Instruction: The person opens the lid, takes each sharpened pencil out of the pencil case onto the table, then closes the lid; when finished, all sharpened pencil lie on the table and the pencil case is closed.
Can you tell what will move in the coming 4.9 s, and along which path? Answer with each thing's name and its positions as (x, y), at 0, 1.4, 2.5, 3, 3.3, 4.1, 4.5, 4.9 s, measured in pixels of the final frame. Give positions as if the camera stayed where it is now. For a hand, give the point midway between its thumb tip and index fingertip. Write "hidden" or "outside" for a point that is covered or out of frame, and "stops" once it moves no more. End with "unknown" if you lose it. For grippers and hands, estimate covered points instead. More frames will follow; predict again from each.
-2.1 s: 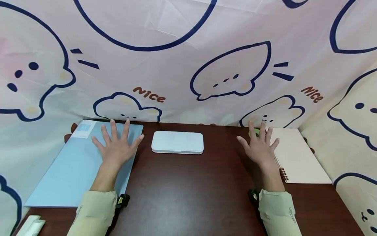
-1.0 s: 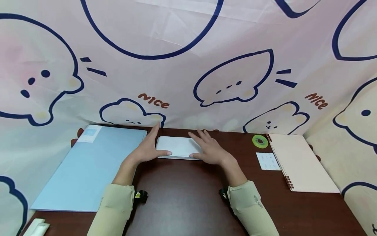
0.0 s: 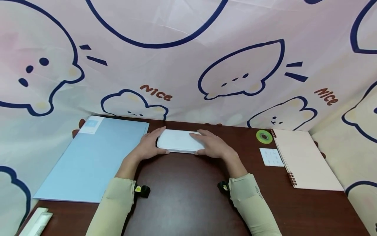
right hand: (189, 143) (191, 138) (198, 115) (200, 113) (200, 112) (210, 119) (196, 131) (190, 136)

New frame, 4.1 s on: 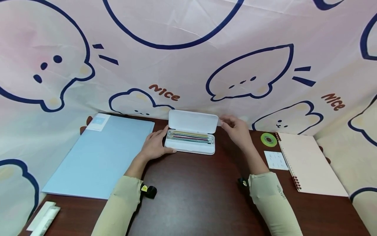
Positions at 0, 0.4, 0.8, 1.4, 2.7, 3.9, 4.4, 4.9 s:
red pencil: (190, 138) (190, 138) (190, 138) (189, 138) (219, 128) (235, 138) stops
right hand: (216, 121) (202, 131) (195, 136) (194, 139) (223, 131) (238, 139) stops

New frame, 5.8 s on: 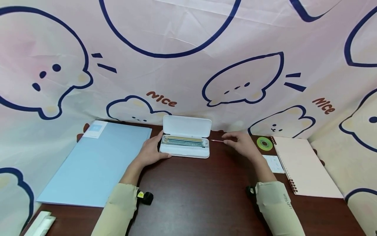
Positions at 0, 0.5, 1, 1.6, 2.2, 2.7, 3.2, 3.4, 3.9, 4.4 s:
blue pencil: hidden hidden (182, 141) (183, 141) (208, 139) (226, 141) (236, 144) (234, 146) (233, 145) (232, 144)
right hand: (219, 140) (198, 143) (192, 147) (194, 147) (213, 139) (233, 141) (243, 144) (242, 146) (240, 148) (238, 143)

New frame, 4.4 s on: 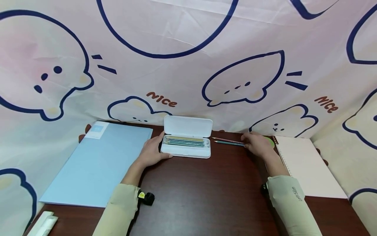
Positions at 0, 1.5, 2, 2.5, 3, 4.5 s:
yellow pencil: hidden hidden hidden (185, 138) (185, 138) (194, 137)
right hand: (239, 143) (232, 141) (211, 140) (198, 146) (197, 146) (203, 138)

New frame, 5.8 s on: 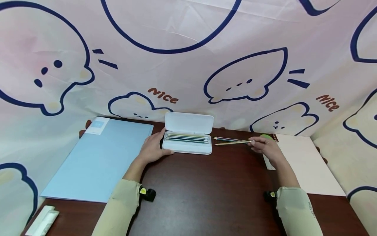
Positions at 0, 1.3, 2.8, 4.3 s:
right hand: (247, 140) (244, 145) (233, 143) (195, 144)

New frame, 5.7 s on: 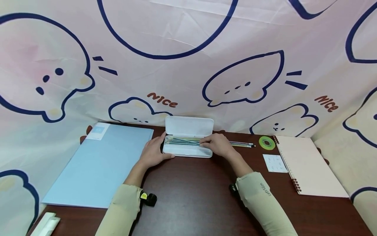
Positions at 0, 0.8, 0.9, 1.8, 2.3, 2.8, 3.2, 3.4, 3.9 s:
green pencil: (190, 141) (214, 139) (218, 140) (236, 146) stops
right hand: (196, 144) (222, 143) (225, 143) (243, 149) (242, 149) (241, 147) (242, 147) (241, 148) (237, 144)

